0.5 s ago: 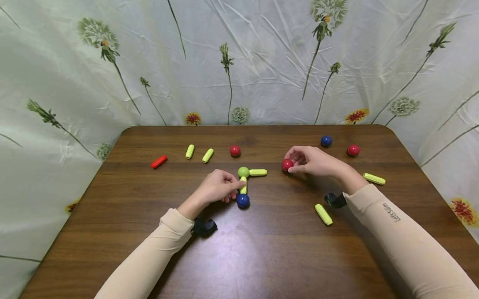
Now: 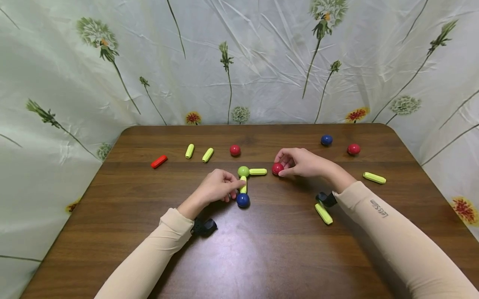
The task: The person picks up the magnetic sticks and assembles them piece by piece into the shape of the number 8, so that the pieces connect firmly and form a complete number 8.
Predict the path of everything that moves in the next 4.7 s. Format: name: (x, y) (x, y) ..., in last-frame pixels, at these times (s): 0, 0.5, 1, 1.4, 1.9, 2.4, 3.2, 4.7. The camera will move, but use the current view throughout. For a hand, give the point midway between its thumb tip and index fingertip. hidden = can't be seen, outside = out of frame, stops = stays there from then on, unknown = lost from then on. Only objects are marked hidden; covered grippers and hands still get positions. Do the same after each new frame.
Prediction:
left hand: (240, 189) (240, 188) (240, 188) (240, 189) (239, 185) (249, 167) (254, 172) (240, 191)

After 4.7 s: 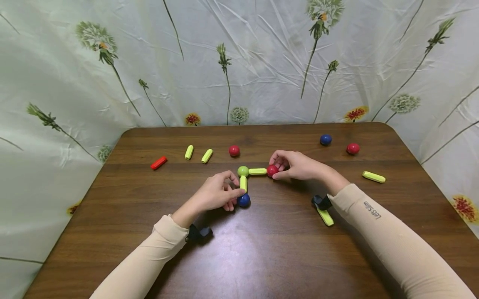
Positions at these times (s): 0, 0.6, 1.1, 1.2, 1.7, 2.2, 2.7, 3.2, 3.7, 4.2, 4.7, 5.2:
yellow magnetic stick: (325, 216) (325, 216) (325, 216) (325, 216) (325, 216) (325, 216) (324, 214) (322, 214) (321, 211) (316, 205) (295, 193) (280, 188)
right hand: (270, 172) (271, 172) (275, 168) (280, 167) (305, 176) (320, 202) (318, 216) (318, 214) (318, 213) (315, 207) (294, 194) (279, 188)

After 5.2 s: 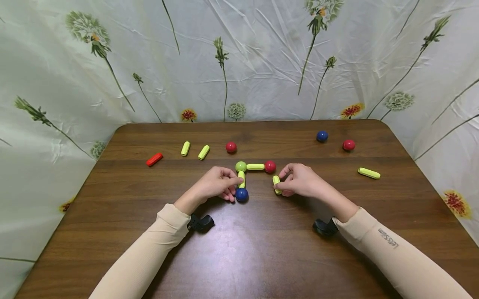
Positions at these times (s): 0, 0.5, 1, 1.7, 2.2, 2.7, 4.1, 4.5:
right hand: (276, 185) (273, 182) (272, 182) (271, 181) (271, 181) (272, 182) (345, 133) (349, 136)

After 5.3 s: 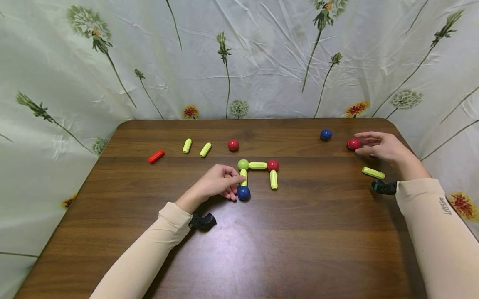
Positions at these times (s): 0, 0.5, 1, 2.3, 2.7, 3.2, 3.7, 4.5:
red magnetic ball: (353, 144) (353, 144) (353, 144) (325, 161) (306, 175) (288, 192) (279, 195) (276, 193)
right hand: (352, 142) (353, 144) (353, 144) (323, 164) (304, 179) (287, 196) (278, 200) (275, 198)

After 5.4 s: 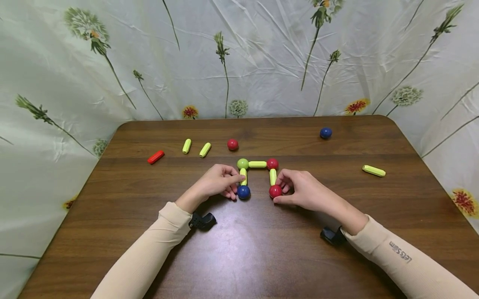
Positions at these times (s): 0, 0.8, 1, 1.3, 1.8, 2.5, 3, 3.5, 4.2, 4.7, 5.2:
left hand: (240, 182) (238, 180) (240, 180) (258, 190) (269, 197) (271, 197) (270, 197) (270, 198) (269, 195) (244, 178) (244, 179)
right hand: (275, 196) (274, 195) (274, 195) (276, 195) (277, 196) (279, 190) (277, 179) (274, 180) (275, 178) stops

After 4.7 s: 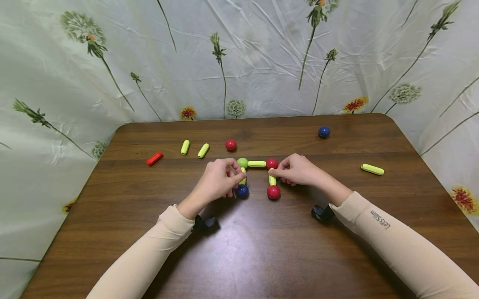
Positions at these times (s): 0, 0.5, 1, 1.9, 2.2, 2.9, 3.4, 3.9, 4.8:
yellow magnetic stick: (372, 169) (372, 169) (372, 169) hidden hidden (372, 169) (372, 169) (366, 166) (316, 167)
right hand: (274, 178) (275, 177) (278, 175) (341, 156) (354, 158) (372, 169) (375, 170) (368, 167) (319, 169)

